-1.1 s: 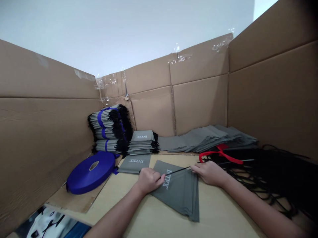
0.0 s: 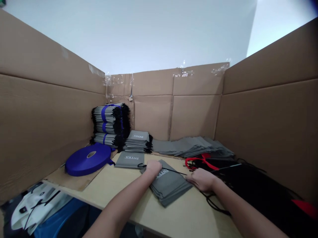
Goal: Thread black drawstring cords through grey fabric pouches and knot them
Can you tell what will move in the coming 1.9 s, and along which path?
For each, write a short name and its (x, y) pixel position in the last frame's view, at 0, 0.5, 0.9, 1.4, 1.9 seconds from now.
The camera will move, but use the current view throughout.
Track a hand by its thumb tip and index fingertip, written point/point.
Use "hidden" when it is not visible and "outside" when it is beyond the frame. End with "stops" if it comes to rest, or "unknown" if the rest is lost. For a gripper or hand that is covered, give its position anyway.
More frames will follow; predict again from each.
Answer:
grey INTEX pouch: (164, 178) (151, 178) stops
stack of grey INTEX pouches: (169, 190) (149, 188) stops
black drawstring cord: (171, 171) (176, 175) (171, 175) (172, 174) (169, 170)
long metal threading needle: (219, 169) (197, 156) (183, 148) (182, 168) hidden
left hand: (161, 168)/(159, 164) (175, 154)/(174, 150) (151, 162)/(151, 163) (160, 159)/(162, 154) (157, 158)/(161, 155)
right hand: (191, 181)/(191, 182) (190, 190)/(187, 188) (180, 188)/(181, 183) (180, 184)/(176, 182) unknown

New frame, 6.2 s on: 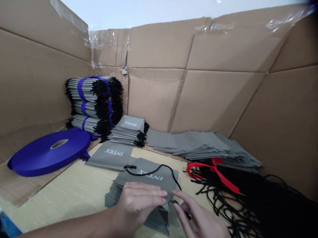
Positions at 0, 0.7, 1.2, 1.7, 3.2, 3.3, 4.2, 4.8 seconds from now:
grey INTEX pouch: (152, 178) (152, 178) (155, 179) (155, 182) (149, 177) (149, 176) (144, 183) (145, 182)
black drawstring cord: (161, 166) (164, 162) (165, 164) (165, 168) (164, 178) (165, 177) (165, 183) (166, 179)
long metal threading needle: hidden hidden hidden hidden (212, 224) (213, 227) (210, 228) (221, 224)
left hand: (164, 203)/(168, 204) (158, 205)/(167, 205) (159, 209)/(168, 208) (163, 211)/(170, 210) (157, 192)/(152, 203) (156, 193)/(151, 203) (157, 209)/(156, 219) (162, 204)/(156, 213)
right hand: (181, 207)/(175, 197) (179, 211)/(172, 203) (176, 207)/(170, 198) (175, 207)/(167, 201) (178, 207)/(175, 211) (182, 208)/(176, 214) (176, 216)/(170, 219) (181, 210)/(178, 218)

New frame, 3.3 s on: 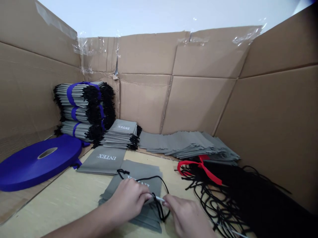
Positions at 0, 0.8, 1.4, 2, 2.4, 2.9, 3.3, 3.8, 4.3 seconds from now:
grey INTEX pouch: (142, 177) (137, 184) (138, 183) (138, 182) stops
black drawstring cord: (157, 177) (156, 182) (157, 178) (153, 180) (152, 186) (152, 185) (152, 186) stops
long metal threading needle: (199, 217) (197, 217) (205, 213) (170, 197) (166, 199) (171, 199) (170, 200) stops
left hand: (148, 192)/(144, 203) (150, 208)/(149, 217) (154, 202)/(149, 211) (151, 196)/(149, 208) (153, 197)/(151, 207) (149, 199)/(152, 206) (146, 197)/(152, 204) (146, 198)/(150, 209) (146, 203)/(144, 214)
right hand: (173, 203)/(167, 210) (167, 211)/(162, 215) (172, 205)/(169, 213) (182, 197)/(174, 195) (175, 200)/(167, 197) (182, 200)/(176, 204) (181, 200)/(175, 206) (180, 200)/(173, 205) (178, 201)/(172, 205)

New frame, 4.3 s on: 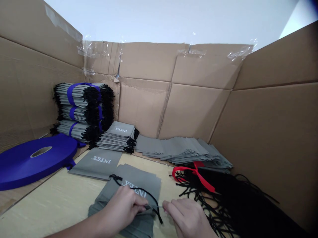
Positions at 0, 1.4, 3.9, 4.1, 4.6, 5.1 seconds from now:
grey INTEX pouch: (135, 185) (132, 186) (131, 185) (131, 186) (132, 189) (151, 175)
black drawstring cord: (147, 192) (145, 190) (141, 190) (140, 193) (142, 195) (153, 169)
long metal threading needle: (161, 207) (161, 207) (163, 205) (160, 206) (171, 193) (180, 183)
left hand: (139, 208)/(136, 219) (144, 205)/(141, 215) (138, 204)/(145, 209) (141, 205)/(145, 210) (146, 215)/(148, 214) (129, 166)/(130, 173)

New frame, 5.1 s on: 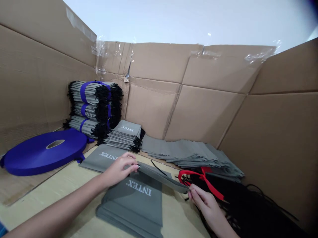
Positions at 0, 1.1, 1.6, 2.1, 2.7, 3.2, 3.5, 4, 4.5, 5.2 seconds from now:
grey INTEX pouch: (158, 176) (158, 174) (162, 175) (159, 175) (160, 176) (160, 176) (160, 176) (161, 178) (163, 175) (164, 178)
black drawstring cord: (160, 170) (169, 172) (176, 172) (172, 172) (172, 176) (177, 176) (178, 176) (180, 180) (138, 169) (132, 165)
left hand: (137, 165)/(137, 172) (140, 166)/(136, 172) (140, 165)/(138, 172) (141, 168)/(138, 175) (134, 161)/(132, 168) (137, 174)/(135, 175) (136, 170)/(134, 175) (135, 162)/(131, 174) (140, 164)/(138, 172) (127, 159)/(126, 163)

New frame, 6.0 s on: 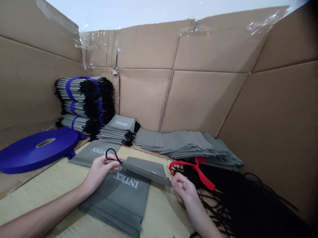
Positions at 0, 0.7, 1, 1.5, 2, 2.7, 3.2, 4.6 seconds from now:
grey INTEX pouch: (145, 170) (152, 167) (149, 168) (142, 166) (143, 168) (147, 172) (148, 172) (149, 173)
black drawstring cord: (112, 155) (119, 157) (115, 172) (165, 178) (168, 178) (139, 174) (118, 171) (123, 183)
long metal threading needle: hidden hidden hidden (172, 170) (175, 178) hidden hidden hidden
left hand: (121, 161)/(117, 161) (113, 162)/(117, 151) (120, 160)/(122, 158) (120, 161)/(120, 166) (121, 162)/(122, 168) (127, 172)/(128, 174) (122, 164)/(120, 169) (87, 128)/(87, 131)
right hand: (172, 178)/(174, 186) (175, 176)/(178, 184) (171, 177)/(175, 186) (174, 178)/(167, 170) (176, 179)/(181, 186) (167, 183)/(164, 173) (174, 181)/(168, 182) (168, 183)/(165, 186)

